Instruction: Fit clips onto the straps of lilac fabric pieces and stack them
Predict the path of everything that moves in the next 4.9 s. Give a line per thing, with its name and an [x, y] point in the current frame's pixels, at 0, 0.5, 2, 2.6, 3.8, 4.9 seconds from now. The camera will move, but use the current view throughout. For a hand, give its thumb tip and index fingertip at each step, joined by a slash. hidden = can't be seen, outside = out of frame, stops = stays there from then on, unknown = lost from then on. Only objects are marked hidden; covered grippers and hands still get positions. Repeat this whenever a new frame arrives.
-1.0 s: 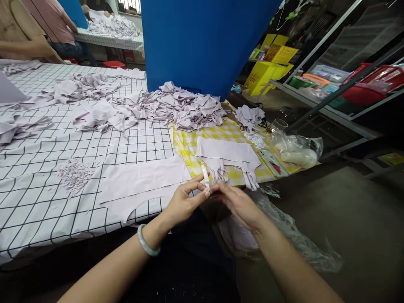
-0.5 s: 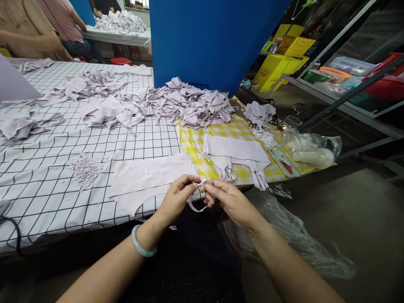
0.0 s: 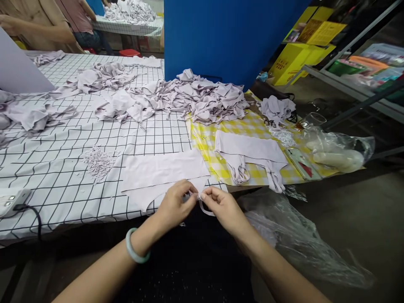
lilac strapped fabric top: [164, 174] [160, 167] [163, 173] [155, 184] [127, 191] [153, 170]
left hand: [192, 193]/[194, 194] [179, 174]/[183, 177] [189, 169]/[194, 161] [146, 217]/[153, 209] [123, 201]/[125, 203] [146, 178]/[150, 183]
right hand: [199, 193]/[201, 200] [184, 176]/[188, 182] [202, 218]/[203, 210] [160, 234]/[158, 231] [121, 206]/[127, 217] [146, 184]/[145, 189]

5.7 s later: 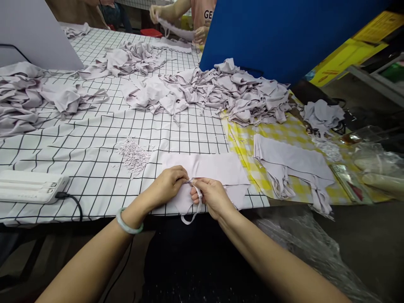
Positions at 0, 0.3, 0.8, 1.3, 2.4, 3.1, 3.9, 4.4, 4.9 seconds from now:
lilac strapped fabric top: [203, 172] [204, 177] [209, 179] [256, 177] [314, 153] [323, 165] stops
lilac strapped fabric top: hidden hidden hidden hidden hidden hidden [208, 166] [286, 250] [208, 172]
left hand: [186, 178]/[190, 184] [187, 179]/[193, 167] [175, 164]/[175, 152] [182, 157]/[178, 153] [269, 135]/[271, 129] [270, 159]/[264, 141] [197, 180]/[213, 166] [262, 205]/[244, 196] [205, 169]/[198, 160]
right hand: [191, 180]/[192, 184] [198, 216]/[198, 211] [243, 171]/[244, 171] [278, 169]/[277, 162] [329, 149]/[329, 142] [285, 131]/[280, 125] [222, 199]/[219, 201] [286, 165]/[265, 159] [226, 159]/[226, 151]

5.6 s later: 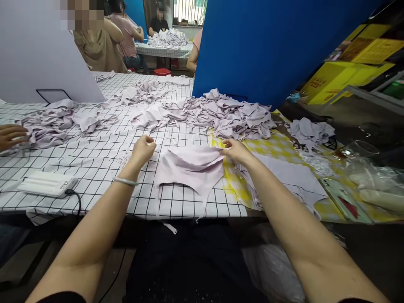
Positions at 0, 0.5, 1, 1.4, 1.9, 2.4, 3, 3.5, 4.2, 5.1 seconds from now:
lilac strapped fabric top: [191, 168] [184, 168] [196, 191] [190, 177] [187, 175] [184, 175] [188, 176] [181, 171] stops
left hand: [155, 147]/[155, 145] [204, 170]/[199, 161] [177, 139]/[182, 136] [168, 183]/[165, 168] [160, 178]/[160, 172] [208, 201]/[216, 193] [232, 205]/[235, 208] [217, 171]/[218, 170] [197, 178]/[201, 178] [198, 171]/[199, 172]
right hand: [221, 153]/[222, 147] [199, 159]/[201, 160] unknown

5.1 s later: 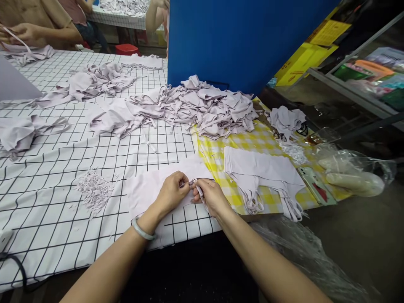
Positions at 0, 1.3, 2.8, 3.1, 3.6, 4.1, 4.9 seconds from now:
lilac strapped fabric top: [164, 187] [169, 189] [170, 209] [171, 198] [168, 201] [163, 208] [170, 194]
left hand: [186, 184]/[188, 186] [193, 186]/[198, 174] [163, 243]/[166, 241] [162, 242]/[167, 241] [161, 242]/[165, 241] [154, 245]/[162, 243] [158, 211]/[163, 206]
right hand: [195, 184]/[193, 186] [218, 218]/[218, 208] [241, 254]/[226, 237] [215, 214]/[215, 213] [177, 222]/[176, 220] [163, 241]/[161, 250] [165, 214]/[166, 219]

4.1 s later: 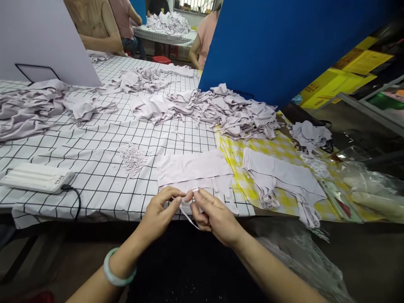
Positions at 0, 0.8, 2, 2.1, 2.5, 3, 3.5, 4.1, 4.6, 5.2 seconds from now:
lilac strapped fabric top: [194, 171] [195, 170] [195, 167] [195, 167] [196, 166] [196, 168] [194, 171] [245, 172] [291, 176] [273, 175]
left hand: [182, 199]/[187, 200] [182, 183]/[187, 179] [180, 174]/[182, 175] [181, 173]/[182, 175] [181, 173]/[182, 176] [180, 182]/[188, 176] [167, 165]/[164, 156] [212, 154]/[202, 152] [276, 153]/[264, 153] [265, 165]/[263, 154]
right hand: [195, 190]/[190, 200] [190, 182]/[190, 188] [187, 172]/[184, 174] [187, 172]/[184, 175] [186, 175]/[183, 177] [190, 203]/[187, 218] [226, 159]/[225, 157] [346, 168]/[346, 161] [347, 170]/[346, 169] [294, 174]/[293, 165]

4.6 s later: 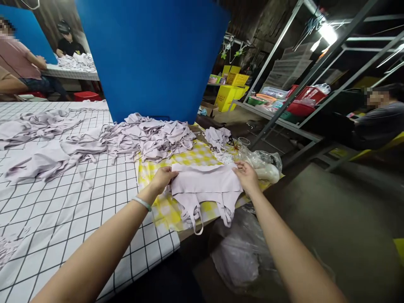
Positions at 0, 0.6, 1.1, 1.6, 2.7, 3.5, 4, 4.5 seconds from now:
lilac strapped fabric top: [35, 163] [35, 163] [35, 163] [40, 198] [110, 252] outside [114, 235] [111, 232]
left hand: [182, 173]/[173, 177] [186, 183]/[184, 172] [125, 201]/[123, 185] [21, 222]/[31, 212] [66, 222]/[70, 217] outside [71, 274]/[72, 240] [84, 242]/[81, 223]
right hand: [232, 167]/[234, 164] [213, 179]/[213, 170] [91, 169]/[91, 172] [72, 230]/[74, 238] [146, 207]/[148, 200] [127, 209]/[139, 204] [145, 244]/[140, 243] [131, 225]/[125, 233]

